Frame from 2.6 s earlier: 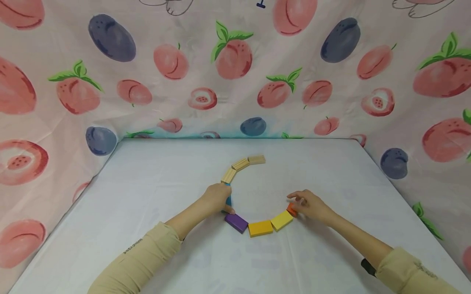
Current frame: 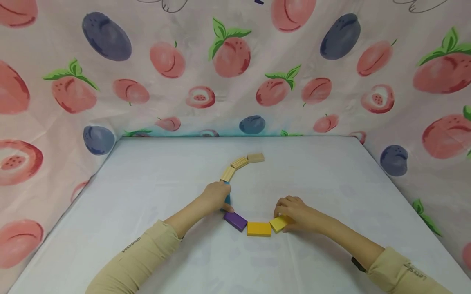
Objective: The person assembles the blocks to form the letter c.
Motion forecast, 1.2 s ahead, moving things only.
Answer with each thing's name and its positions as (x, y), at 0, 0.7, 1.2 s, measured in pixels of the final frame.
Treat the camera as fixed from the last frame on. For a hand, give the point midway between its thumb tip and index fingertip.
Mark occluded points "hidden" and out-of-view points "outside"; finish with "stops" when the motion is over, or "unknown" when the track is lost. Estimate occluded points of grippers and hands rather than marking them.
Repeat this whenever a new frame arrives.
right hand: (281, 225) (291, 202) (292, 209)

